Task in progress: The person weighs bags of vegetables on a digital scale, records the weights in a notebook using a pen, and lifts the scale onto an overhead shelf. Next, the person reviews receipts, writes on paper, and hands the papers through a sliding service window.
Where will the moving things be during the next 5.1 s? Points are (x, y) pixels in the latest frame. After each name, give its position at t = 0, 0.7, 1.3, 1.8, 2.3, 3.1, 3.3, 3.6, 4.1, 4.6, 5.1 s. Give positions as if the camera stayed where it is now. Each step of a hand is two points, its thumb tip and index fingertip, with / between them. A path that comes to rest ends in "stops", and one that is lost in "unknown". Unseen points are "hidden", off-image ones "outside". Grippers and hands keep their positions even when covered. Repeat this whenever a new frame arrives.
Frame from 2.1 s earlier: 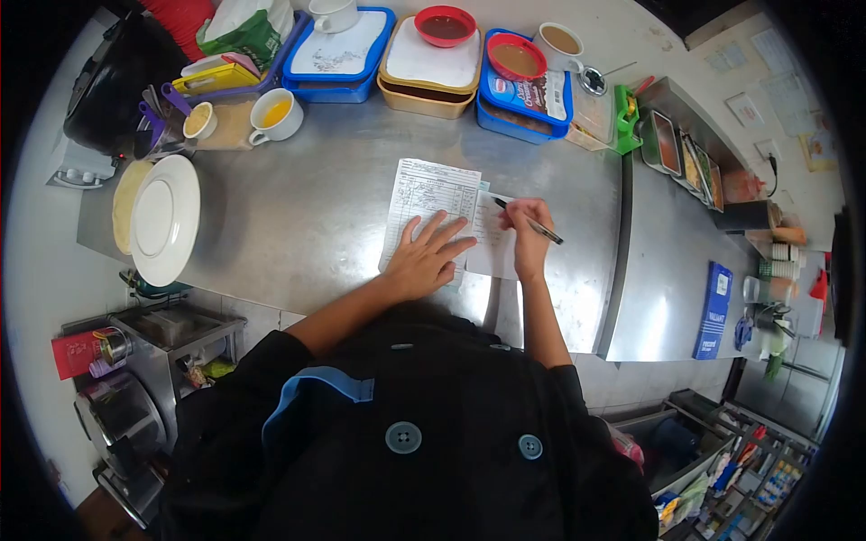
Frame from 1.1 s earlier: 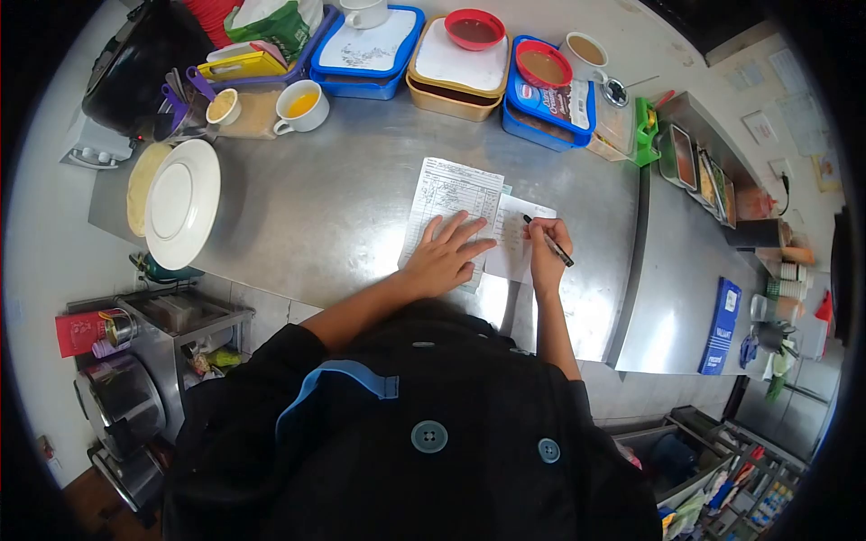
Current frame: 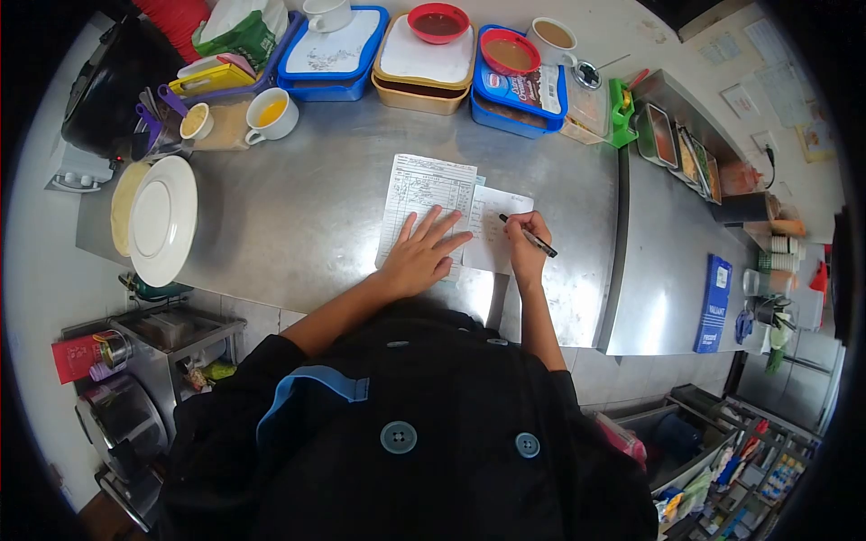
black pen: (529, 235) (526, 241) (471, 199) (522, 231) (532, 256) (486, 208) (474, 196) (466, 201) (537, 239) (537, 247) (535, 249)
right hand: (512, 217)/(511, 219) (509, 223)/(509, 224) (449, 189)/(451, 189) (505, 213)/(505, 215) (513, 241)/(513, 242) (467, 199)/(467, 200) (452, 187)/(452, 188) (452, 186)/(458, 186) (520, 218)/(519, 221) (518, 228)/(517, 232) (514, 234)/(515, 236)

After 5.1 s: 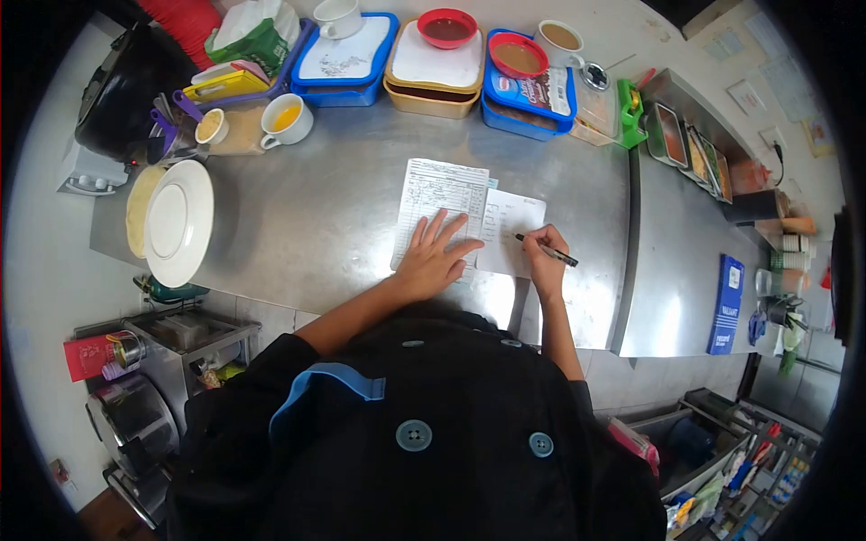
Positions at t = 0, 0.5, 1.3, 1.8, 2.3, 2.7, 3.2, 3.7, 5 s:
black pen: (548, 250) (541, 239) (517, 212) (548, 246) (549, 244) (546, 252) (547, 254) (547, 254) (545, 246)
right hand: (527, 235)/(528, 238) (517, 220)/(518, 223) (499, 191)/(504, 191) (530, 229)/(530, 232) (531, 226)/(530, 230) (527, 236)/(527, 239) (528, 237)/(528, 241) (529, 238)/(529, 242) (529, 229)/(528, 232)

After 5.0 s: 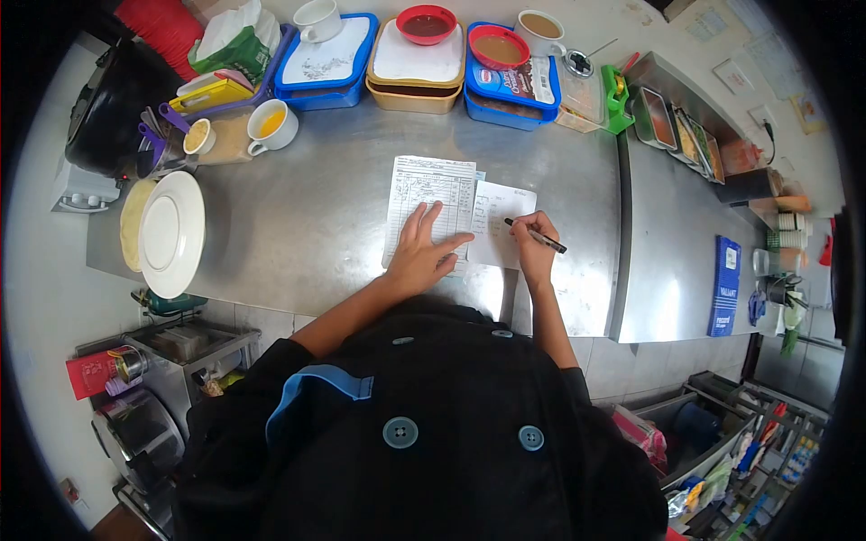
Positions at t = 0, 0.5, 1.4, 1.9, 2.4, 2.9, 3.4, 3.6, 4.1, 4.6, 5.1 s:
black pen: (536, 235) (534, 234) (518, 214) (532, 222) (530, 221) (472, 198) (470, 199) (473, 200) (538, 216) (533, 218) (538, 235)
right hand: (518, 219)/(518, 222) (512, 218)/(514, 220) (496, 202)/(501, 204) (512, 208)/(513, 210) (510, 206)/(512, 207) (448, 192)/(450, 193) (448, 193)/(451, 193) (449, 193)/(452, 193) (517, 201)/(519, 205) (514, 202)/(513, 206) (519, 219)/(519, 222)

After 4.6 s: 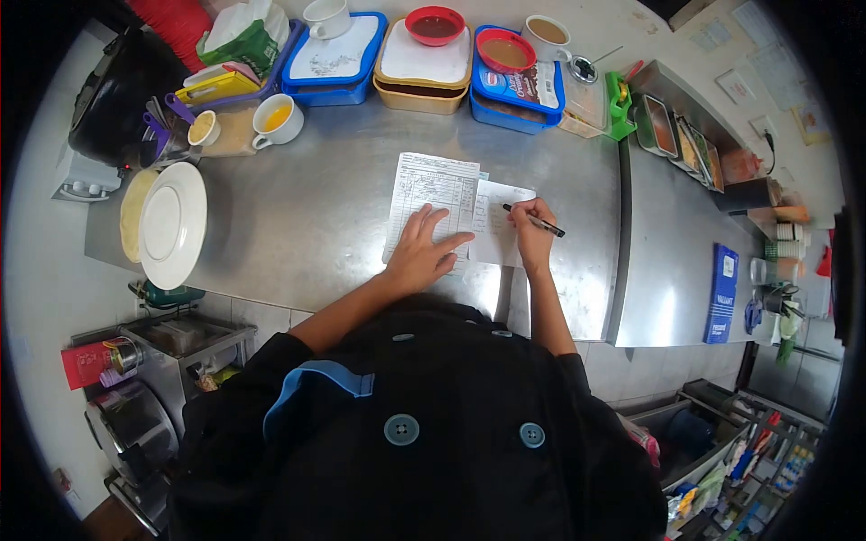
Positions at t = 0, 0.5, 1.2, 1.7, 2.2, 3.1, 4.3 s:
black pen: (534, 220) (538, 237) (539, 245) (541, 235) (478, 202) (516, 254) (479, 200)
white printed receipt: (433, 203) (433, 203) (433, 203) (433, 203) (433, 203) (432, 212) (363, 202)
left hand: (451, 252)/(471, 235) (452, 252)/(471, 234) (451, 251)/(471, 234) (452, 252)/(470, 234) (451, 255)/(468, 236) (401, 207)/(392, 191) (418, 245)/(424, 212)
right hand: (516, 204)/(515, 207) (521, 221)/(520, 224) (520, 228)/(520, 232) (516, 216)/(515, 219) (454, 195)/(458, 196) (504, 228)/(507, 221) (458, 189)/(460, 190)

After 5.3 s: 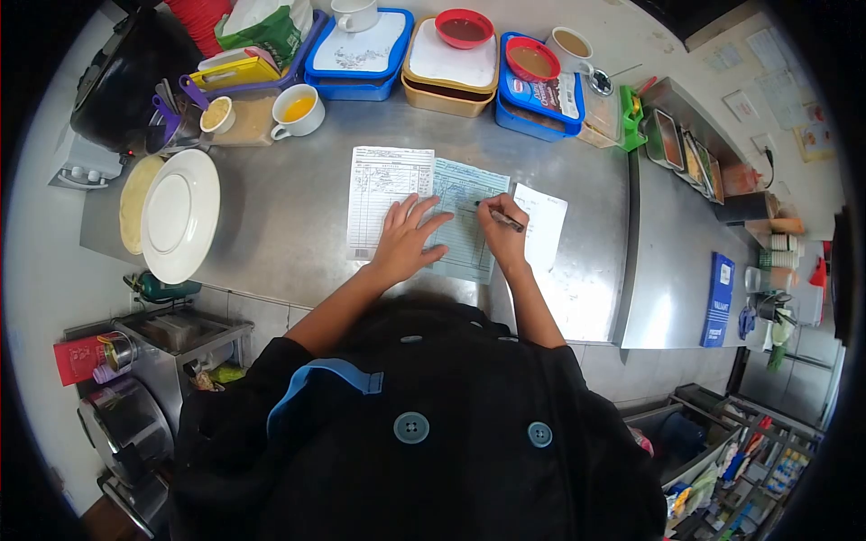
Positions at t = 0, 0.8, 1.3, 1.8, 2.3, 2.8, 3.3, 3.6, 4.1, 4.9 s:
black pen: (502, 216) (517, 238) (502, 260) (501, 260) (504, 261) (501, 260) (501, 259) (502, 260) (502, 259) (520, 250)
white printed receipt: (388, 200) (373, 191) (373, 189) (373, 189) (373, 189) (373, 189) (373, 189) (373, 189) (373, 189) (415, 166)
light blue receipt: (463, 222) (451, 200) stops
left hand: (444, 246)/(448, 214) (431, 227)/(435, 195) (437, 244)/(434, 195) (437, 244)/(435, 195) (439, 245)/(435, 195) (439, 245)/(434, 195) (439, 245)/(434, 195) (439, 246)/(434, 195) (433, 233)/(433, 191) (437, 192)/(443, 167)
right hand: (484, 201)/(487, 202) (496, 219)/(494, 217) (472, 239)/(479, 253) (472, 240)/(478, 252) (474, 240)/(480, 252) (472, 239)/(478, 252) (475, 238)/(481, 251) (475, 241)/(482, 253) (477, 237)/(484, 252) (499, 215)/(491, 224)

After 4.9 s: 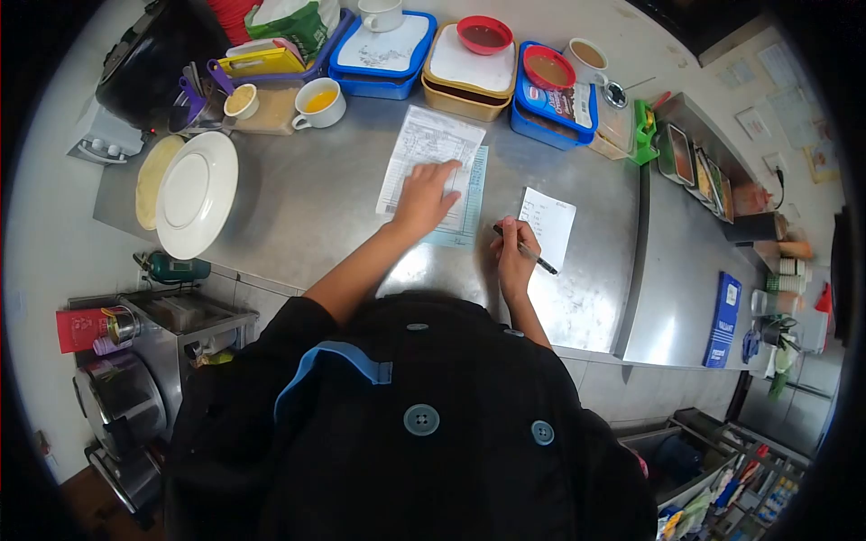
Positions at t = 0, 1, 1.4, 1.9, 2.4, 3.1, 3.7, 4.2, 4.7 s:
black pen: (526, 252) (476, 224) (477, 224) (479, 225) (482, 223) (480, 225) (481, 226) (479, 223) (603, 228)
right hand: (507, 216)/(500, 224) (450, 207)/(458, 220) (452, 207)/(460, 220) (454, 206)/(463, 221) (455, 204)/(463, 219) (455, 206)/(463, 220) (456, 207)/(465, 219) (454, 205)/(462, 217) (588, 223)/(590, 225)

